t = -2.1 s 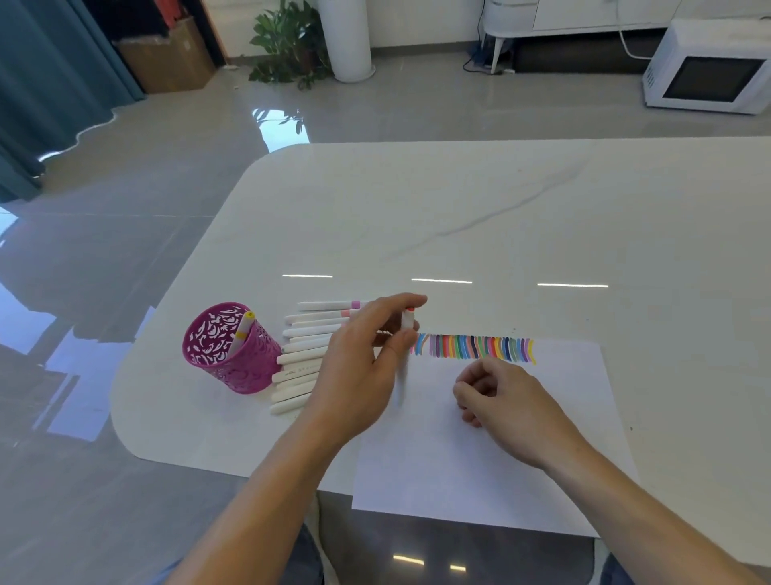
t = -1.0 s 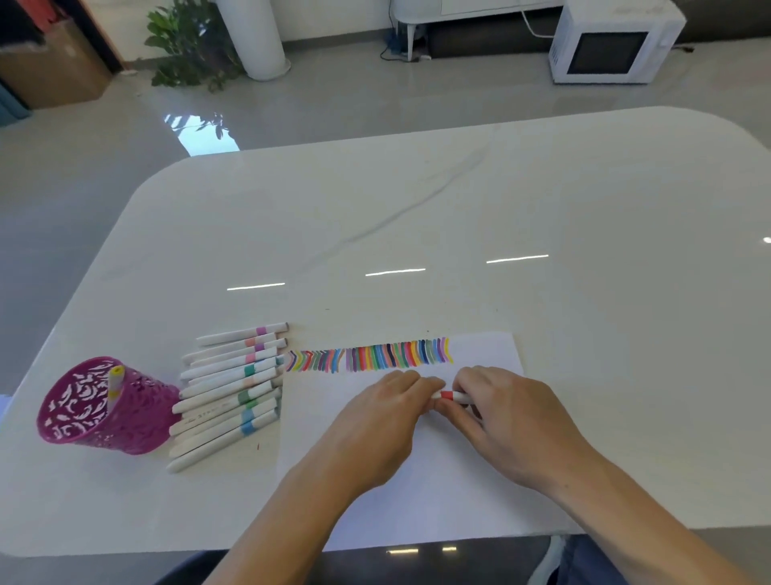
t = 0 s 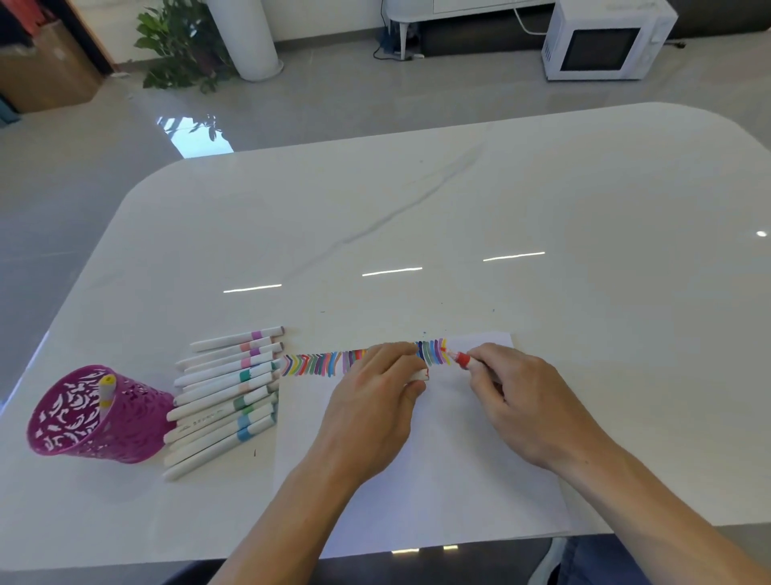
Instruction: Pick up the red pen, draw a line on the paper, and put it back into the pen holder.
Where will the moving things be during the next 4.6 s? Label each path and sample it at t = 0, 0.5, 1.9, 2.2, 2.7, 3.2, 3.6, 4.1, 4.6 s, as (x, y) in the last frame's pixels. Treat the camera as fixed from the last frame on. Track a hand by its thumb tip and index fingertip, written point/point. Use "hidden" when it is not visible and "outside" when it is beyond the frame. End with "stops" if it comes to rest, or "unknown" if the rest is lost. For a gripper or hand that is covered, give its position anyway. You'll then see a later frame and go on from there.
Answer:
white marker with red band: (479, 368) (469, 356) (486, 372) (489, 374) (494, 376) (503, 362) (487, 330) (446, 324) (419, 331)
white cap of red marker: (420, 375) (414, 400) (423, 397) (423, 396) (422, 396) (420, 391) (402, 367) (368, 358) (360, 363)
left hand: (415, 379)/(424, 371) (409, 398)/(414, 392) (427, 396)/(427, 383) (426, 396)/(427, 381) (426, 393)/(429, 380) (423, 393)/(427, 383) (411, 368)/(417, 362) (373, 361)/(380, 350) (367, 367)/(377, 354)
right hand: (470, 363)/(472, 386) (488, 354)/(459, 337) (460, 359)/(470, 367) (461, 363)/(474, 373) (464, 369)/(482, 379) (476, 354)/(488, 360) (454, 318)/(464, 320) (431, 320)/(418, 342) (402, 328)/(395, 346)

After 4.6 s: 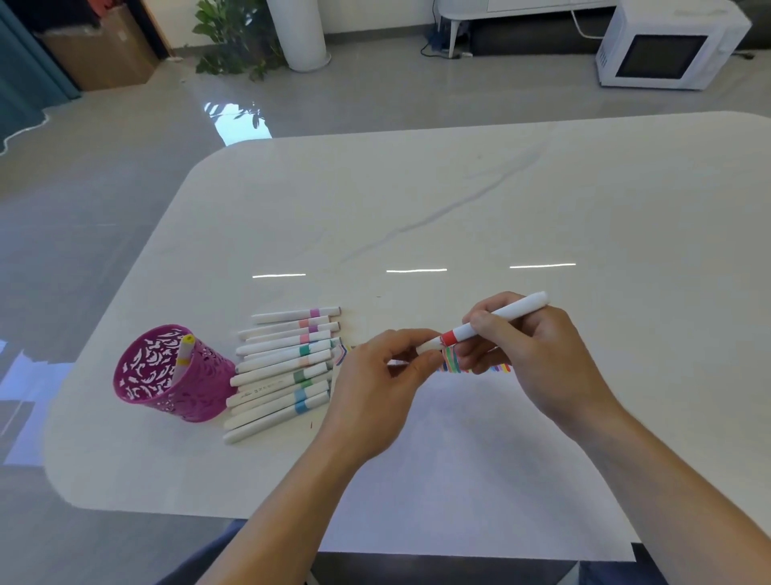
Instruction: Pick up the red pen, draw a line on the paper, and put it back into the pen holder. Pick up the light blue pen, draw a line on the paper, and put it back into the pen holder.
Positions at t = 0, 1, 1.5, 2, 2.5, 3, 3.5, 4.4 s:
white marker with red band: (492, 320) (456, 318) (287, 326) (165, 324) (181, 343) (180, 356) stops
white marker with light blue band: (277, 417) (277, 417) (277, 417) (277, 417) (277, 417) (277, 417) (286, 413) (301, 405)
white cap of red marker: (429, 346) (395, 328) (259, 284) (161, 309) (186, 335) stops
left hand: (436, 351)/(448, 339) (404, 336)/(410, 321) (270, 303)/(264, 278) (153, 325)/(156, 307) (178, 348)/(182, 329) (283, 363)/(286, 342) (314, 397)/(321, 390) (306, 399)/(309, 396)
right hand: (476, 315)/(467, 333) (455, 322)/(444, 331) (419, 376)/(423, 373) (404, 399)/(407, 392) (407, 397)/(410, 390) (415, 398)/(418, 389) (417, 400)/(422, 396) (421, 399)/(425, 400)

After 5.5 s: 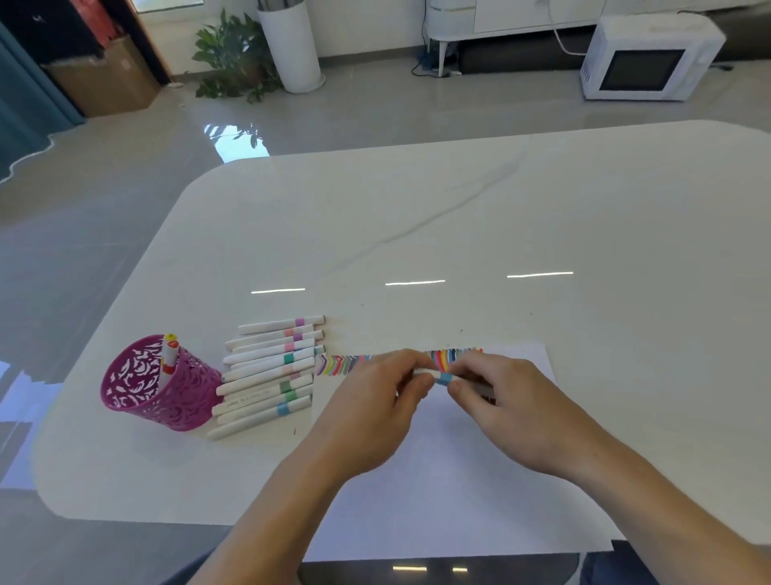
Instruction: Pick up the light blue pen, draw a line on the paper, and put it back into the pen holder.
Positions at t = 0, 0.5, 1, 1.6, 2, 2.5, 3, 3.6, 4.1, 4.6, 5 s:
white marker with light blue band: (464, 384) (503, 394) (520, 397) (531, 357) (541, 368) (543, 361) (532, 371) (529, 374) (531, 377) (539, 379) (547, 354)
white cap of light blue marker: (428, 375) (465, 387) (477, 390) (465, 374) (477, 380) (471, 395) (470, 395) (472, 395) (472, 395) (471, 395) (464, 378)
left hand: (427, 372)/(441, 374) (456, 383)/(466, 391) (451, 387)/(480, 391) (464, 375)/(472, 366) (479, 383)/(487, 373) (471, 396)/(481, 390) (467, 396)/(479, 392) (470, 397)/(482, 391) (468, 395)/(478, 390) (468, 396)/(478, 390) (466, 382)/(480, 370)
right hand: (453, 383)/(454, 397) (464, 393)/(504, 416) (474, 391)/(519, 418) (526, 361)/(499, 345) (538, 350)/(508, 348) (512, 346)/(500, 359) (501, 365)/(515, 369) (501, 367)/(515, 374) (501, 373)/(517, 379) (502, 374)/(527, 383) (515, 350)/(525, 344)

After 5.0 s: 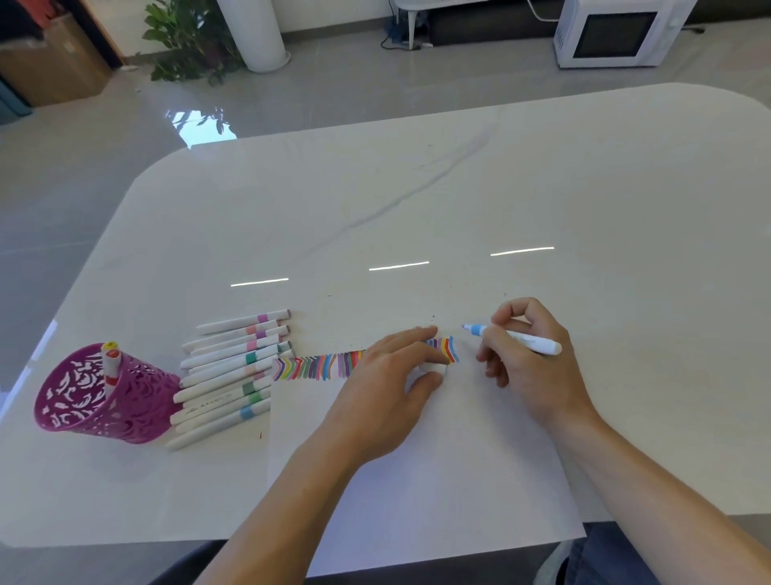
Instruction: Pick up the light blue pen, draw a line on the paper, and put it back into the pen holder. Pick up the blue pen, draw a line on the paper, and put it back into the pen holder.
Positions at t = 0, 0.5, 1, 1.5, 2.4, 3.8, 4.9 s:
white marker with light blue band: (517, 339) (481, 313) (450, 327) (446, 330) (212, 318) (112, 372) (112, 372)
white marker with blue band: (222, 423) (222, 423) (222, 423) (222, 423) (222, 423) (222, 423) (157, 428)
white cap of light blue marker: (434, 368) (392, 339) (387, 351) (385, 351) (209, 304) hidden (112, 363)
left hand: (437, 371)/(451, 358) (394, 345)/(402, 332) (386, 357)/(400, 343) (380, 358)/(399, 348) (214, 311)/(217, 290) (203, 364)/(201, 340) (261, 383)/(264, 383)
right hand: (486, 335)/(496, 328) (466, 305)/(455, 320) (435, 322)/(431, 337) (428, 329)/(425, 341) (373, 402)/(383, 423) (376, 400)/(391, 423) (385, 397)/(398, 420)

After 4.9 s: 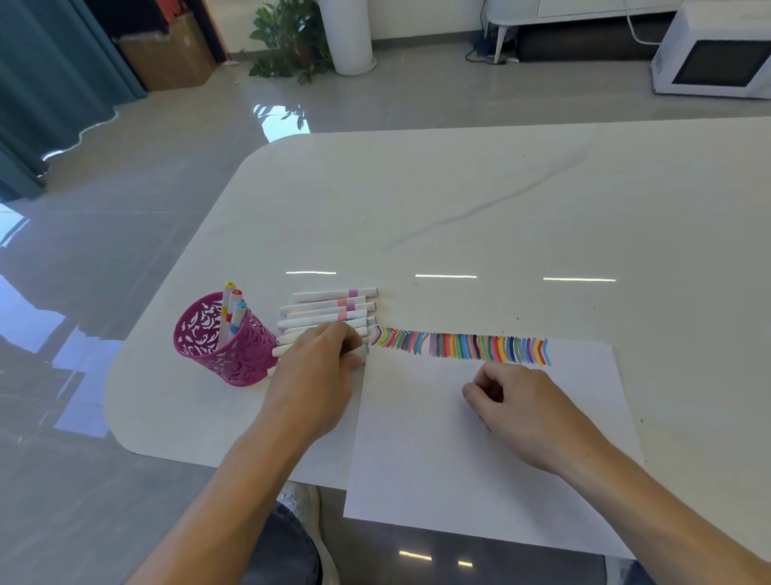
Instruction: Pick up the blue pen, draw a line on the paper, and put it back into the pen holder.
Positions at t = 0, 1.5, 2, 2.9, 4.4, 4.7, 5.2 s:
white marker with blue band: (275, 370) (583, 388) (596, 387) (597, 343) (608, 364) (613, 367) (623, 364)
white cap of blue marker: hidden (534, 379) (540, 378) (508, 375) (521, 382) stops
left hand: (355, 351)/(359, 351) (533, 376)/(552, 372) (538, 366)/(558, 371) (515, 376)/(526, 371) (525, 381)/(527, 374) (526, 381)/(528, 371) (521, 380)/(533, 370)
right hand: (469, 385)/(479, 408) (547, 381)/(570, 402) (549, 380)/(579, 406) (590, 345)/(561, 334) (571, 356)/(570, 357) (574, 358)/(578, 366) (587, 353)/(592, 360)

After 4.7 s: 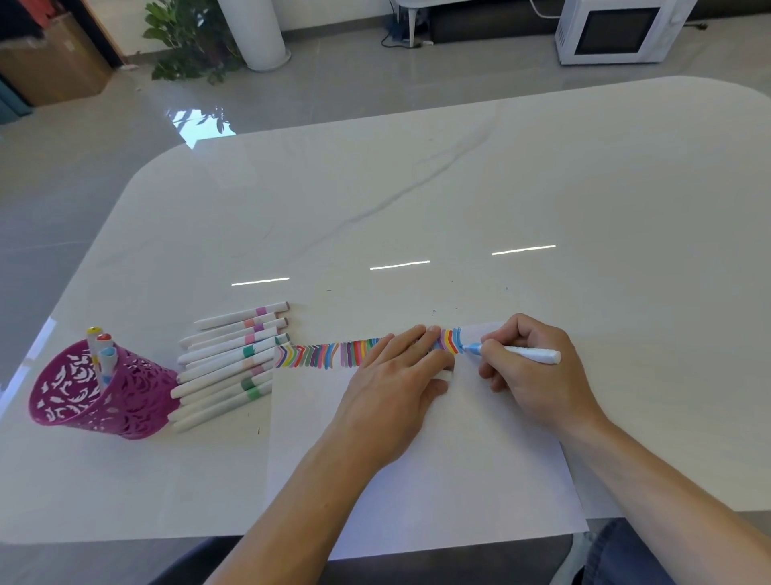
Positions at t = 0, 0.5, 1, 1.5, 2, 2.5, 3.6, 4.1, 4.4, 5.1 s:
white marker with blue band: (516, 352) (524, 347) (508, 299) (458, 315) (445, 319) (427, 326) (125, 347) (94, 351) (112, 362) (96, 381)
white cap of blue marker: (443, 375) (443, 374) (410, 330) (394, 340) (382, 341) (364, 342) (69, 324) (96, 340) (113, 349) (95, 365)
left hand: (442, 378)/(447, 365) (439, 377)/(450, 364) (413, 333)/(426, 321) (385, 343)/(407, 335) (371, 344)/(392, 349) (351, 343)/(371, 340) (55, 341)/(63, 303) (66, 355)/(86, 332) (96, 354)/(88, 350) (257, 394)/(261, 375)
right hand: (487, 345)/(490, 353) (498, 339)/(502, 346) (497, 295)/(476, 307) (445, 308)/(435, 328) (431, 314)/(420, 330) (415, 327)/(394, 329) (334, 390)/(336, 381) (339, 395)/(337, 388) (342, 395)/(338, 388) (367, 385)/(363, 377)

